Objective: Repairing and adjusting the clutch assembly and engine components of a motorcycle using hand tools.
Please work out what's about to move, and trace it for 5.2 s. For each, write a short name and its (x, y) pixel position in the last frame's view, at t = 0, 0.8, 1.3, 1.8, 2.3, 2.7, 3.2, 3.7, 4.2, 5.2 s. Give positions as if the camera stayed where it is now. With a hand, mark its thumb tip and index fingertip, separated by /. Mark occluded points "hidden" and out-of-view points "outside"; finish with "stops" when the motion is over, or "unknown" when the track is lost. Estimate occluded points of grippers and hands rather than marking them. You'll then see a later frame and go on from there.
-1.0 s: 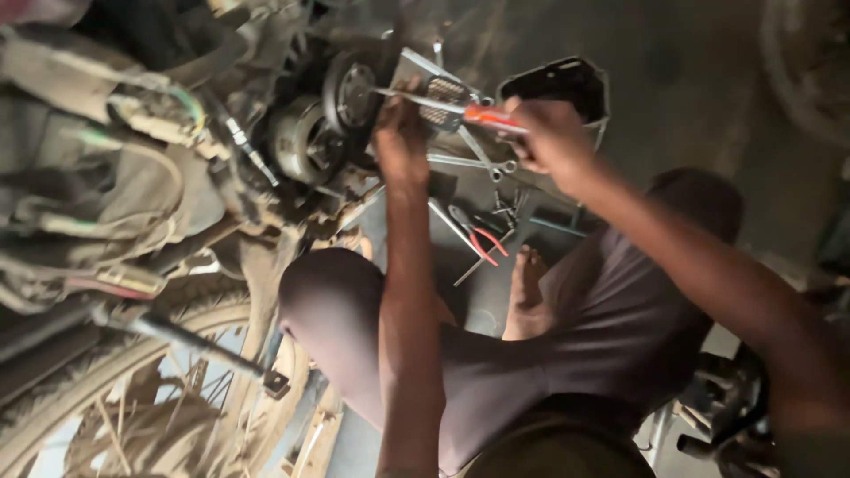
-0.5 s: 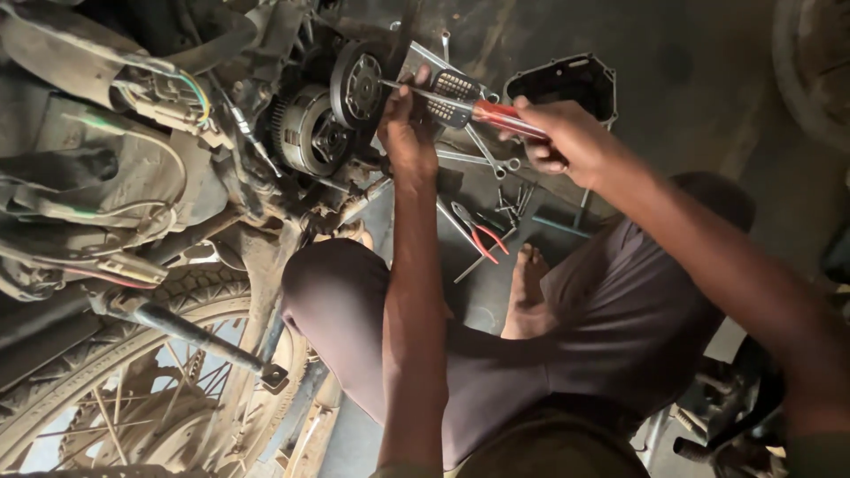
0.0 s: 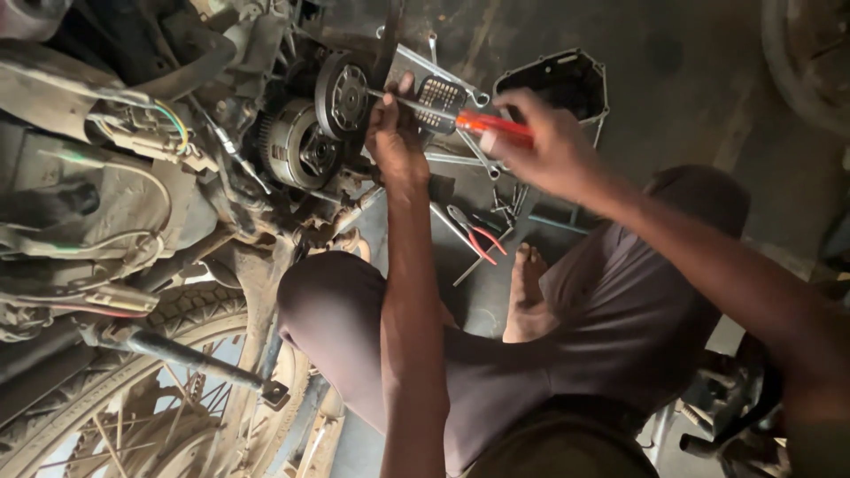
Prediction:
red-handled screwdriver: (460, 118) (447, 132) (439, 137) (448, 131) (447, 124) (450, 132) (449, 142) (438, 137) stops
left hand: (388, 97)/(391, 86) (373, 99)/(378, 82) (365, 110)/(365, 91) (375, 114)/(382, 98) (376, 102)/(373, 96) (378, 112)/(379, 103) (369, 120)/(380, 107) (358, 113)/(375, 97) (361, 114)/(370, 105) (360, 123)/(369, 106)
right hand: (491, 132)/(494, 117) (481, 161)/(477, 126) (475, 168)/(465, 130) (501, 118)/(472, 154) (502, 152)/(500, 123) (503, 160)/(501, 131) (503, 171)/(496, 143) (513, 124)/(480, 149) (509, 149)/(514, 139) (508, 162)/(509, 136)

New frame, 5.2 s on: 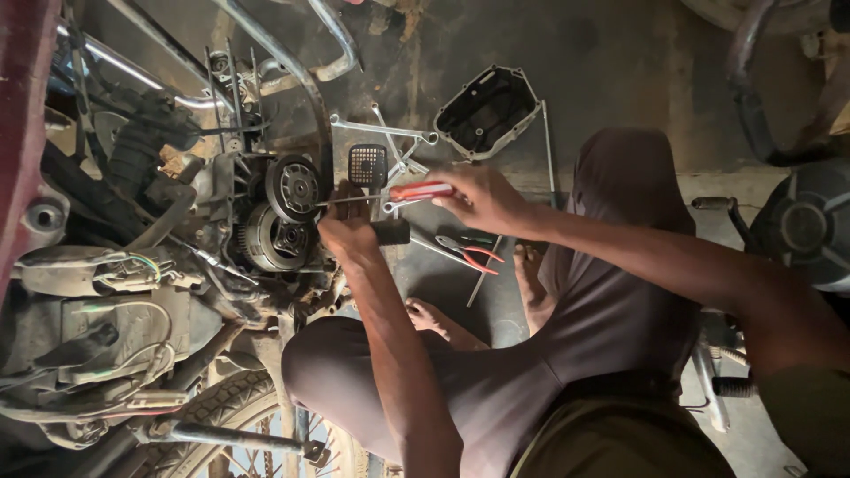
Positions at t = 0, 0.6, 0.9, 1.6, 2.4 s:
left hand: (329, 206)/(332, 190) (324, 195)/(331, 188) (328, 199)/(333, 186) (325, 207)/(330, 185) (315, 220)/(313, 207)
right hand: (436, 199)/(428, 178) (438, 202)/(432, 179) (436, 201)/(431, 181) (435, 183)/(437, 197) (415, 203)/(425, 209)

